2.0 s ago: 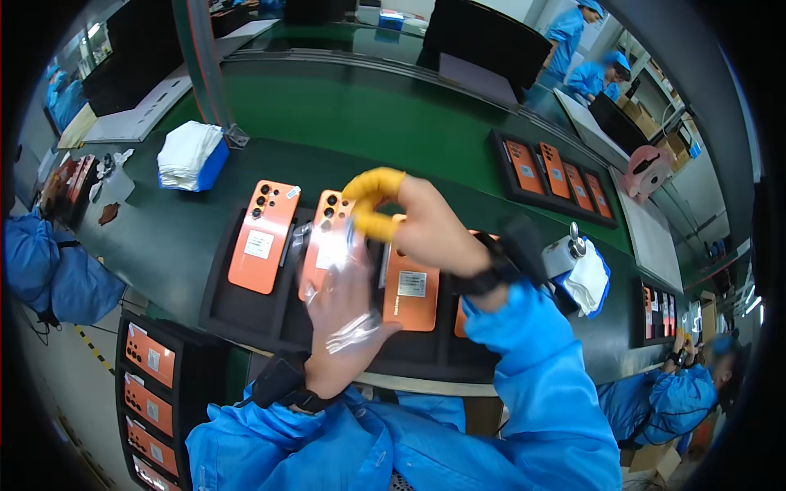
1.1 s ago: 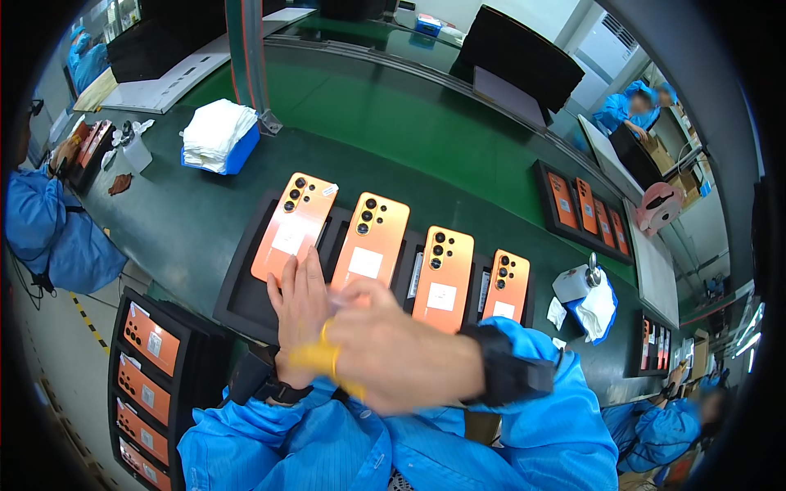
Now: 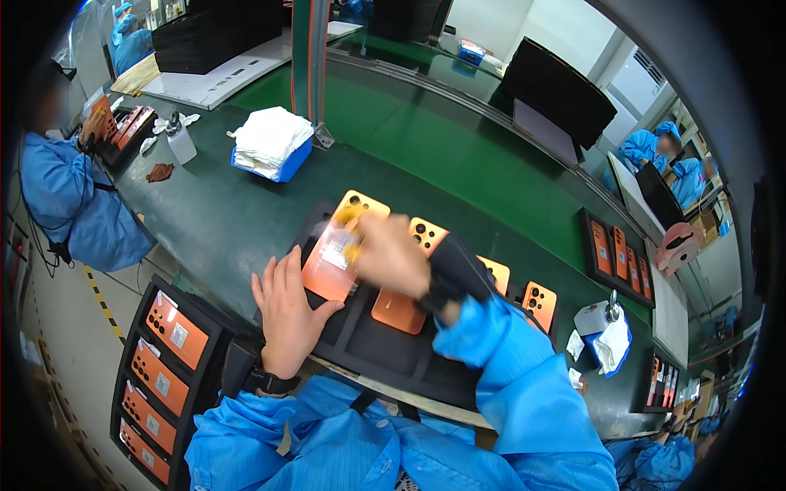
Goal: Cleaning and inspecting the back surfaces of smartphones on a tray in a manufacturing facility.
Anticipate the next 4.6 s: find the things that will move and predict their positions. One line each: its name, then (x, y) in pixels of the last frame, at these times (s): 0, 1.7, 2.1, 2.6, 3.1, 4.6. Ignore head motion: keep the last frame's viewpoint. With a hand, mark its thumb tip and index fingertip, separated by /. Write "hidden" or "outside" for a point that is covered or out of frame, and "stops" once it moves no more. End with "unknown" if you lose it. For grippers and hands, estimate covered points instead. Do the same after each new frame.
folded white cleaning wipe: (575, 379) (575, 379) (575, 379) (574, 371) (590, 351) (523, 316)
left hand: (332, 305)/(297, 249) (347, 308)/(336, 264) (428, 404)/(453, 381) (446, 411)/(463, 382) (492, 399)/(499, 385) (487, 398)/(504, 378)
right hand: (360, 246)/(353, 230) (551, 463)/(564, 469) (597, 400)/(604, 391) (572, 384)/(574, 373) (594, 363)/(590, 348) (520, 343)/(519, 328)

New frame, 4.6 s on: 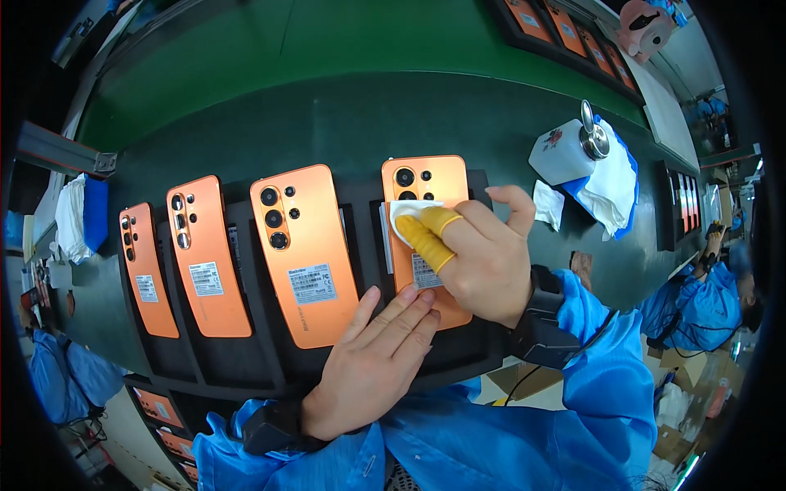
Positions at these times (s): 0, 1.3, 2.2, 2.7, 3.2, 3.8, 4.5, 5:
folded white cleaning wipe: (408, 216) (415, 167) (433, 144) (472, 166) (601, 145) (459, 160) (453, 156) (466, 195)
right hand: (435, 252)/(418, 232) (443, 210)/(441, 193) (458, 166)/(457, 161) (479, 205)/(475, 194) (596, 189)/(594, 173) (475, 196)/(468, 183) (464, 191)/(465, 194) (485, 234)/(472, 211)

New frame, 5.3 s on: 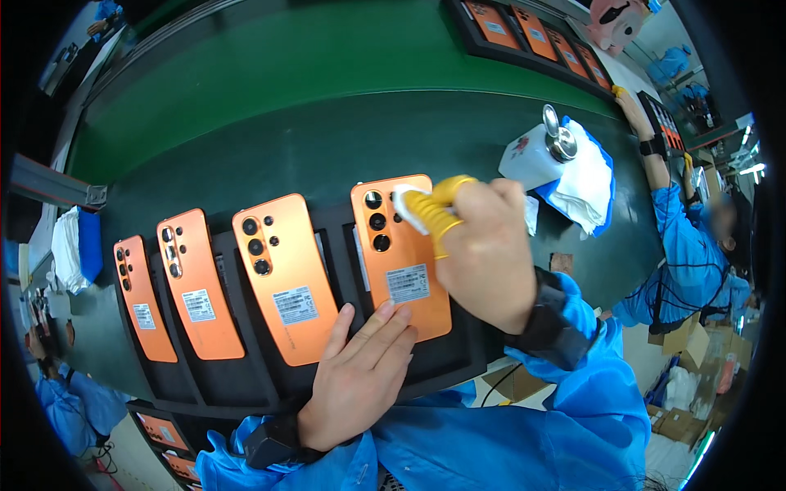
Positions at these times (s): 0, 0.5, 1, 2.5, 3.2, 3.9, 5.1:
folded white cleaning wipe: (407, 205) (373, 204) (393, 173) (280, 245) (271, 218) (265, 197) (271, 200)
left hand: (403, 359)/(410, 335) (402, 358)/(410, 334) (398, 358)/(407, 333) (327, 370)/(320, 341) stops
right hand: (449, 236)/(421, 204) (409, 231)/(398, 212) (409, 191)/(415, 188) (309, 267)/(292, 256) (309, 238)/(302, 232) (291, 212)/(276, 197) (303, 231)/(308, 232)

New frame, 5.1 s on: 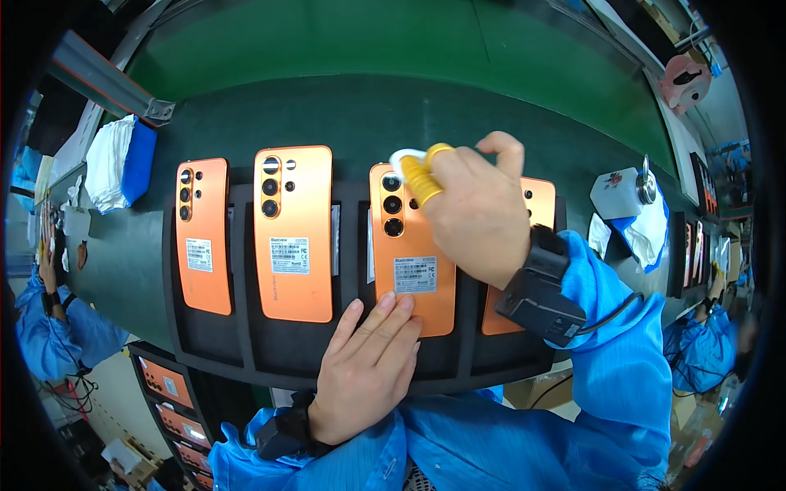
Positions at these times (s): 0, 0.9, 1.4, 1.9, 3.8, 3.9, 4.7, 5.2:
folded white cleaning wipe: (404, 162) (423, 184) (408, 159) (454, 204) (408, 302) (426, 324) (642, 185) (375, 183)
right hand: (432, 202)/(435, 205) (455, 222)/(455, 218) (434, 196)/(442, 202) (467, 245)/(464, 235) (422, 333)/(409, 315) (458, 329)/(436, 315) (651, 207)/(648, 192) (406, 200)/(390, 184)

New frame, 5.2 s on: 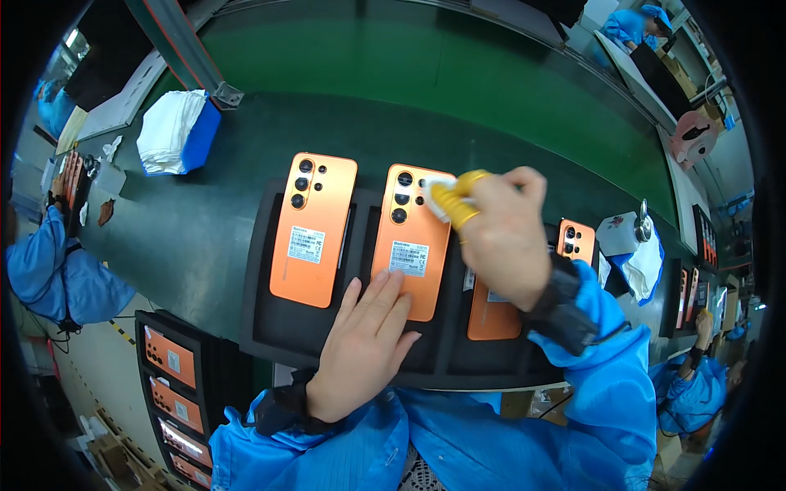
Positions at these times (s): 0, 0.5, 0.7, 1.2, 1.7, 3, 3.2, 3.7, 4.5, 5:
folded white cleaning wipe: (436, 196) (396, 213) (412, 214) (394, 211) (420, 156) (406, 196) (417, 201) (427, 193) (455, 197) (425, 176)
right hand: (458, 214)/(447, 200) (419, 238)/(412, 226) (431, 241)/(422, 226) (420, 238)/(407, 226) (435, 183)/(437, 170) (440, 228)/(432, 221) (441, 226)/(432, 218) (446, 215)/(440, 208) (463, 231)/(459, 213) (432, 196)/(429, 188)

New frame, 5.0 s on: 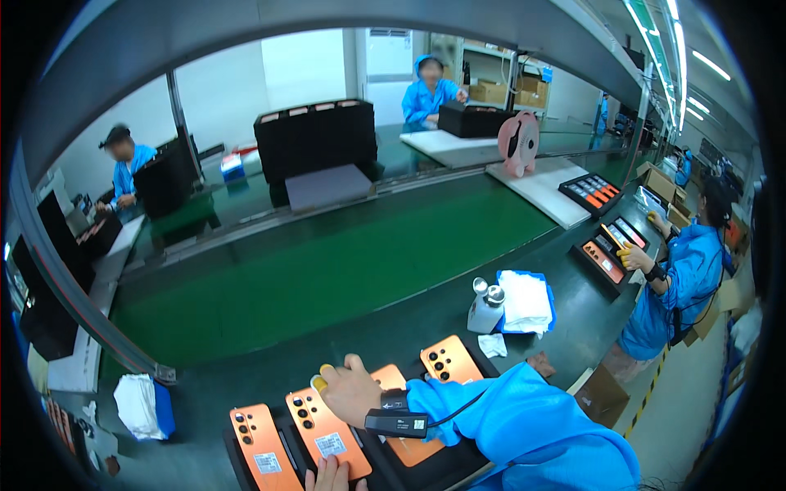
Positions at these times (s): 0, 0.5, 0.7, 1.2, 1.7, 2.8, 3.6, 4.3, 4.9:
folded white cleaning wipe: (317, 383) (334, 402) (349, 379) (249, 435) (246, 418) (236, 400) (241, 410) (252, 435) (236, 408)
left hand: (364, 484)/(347, 465) (362, 485)/(345, 468) (355, 488)/(337, 472) outside/(294, 476) unknown
right hand: (329, 393)/(325, 388) (343, 421)/(347, 420) (363, 401)/(366, 395) (272, 437)/(256, 434) (272, 428)/(258, 425) (257, 409)/(249, 402) (265, 411)/(269, 411) (277, 436)/(262, 435) (255, 409)/(249, 405)

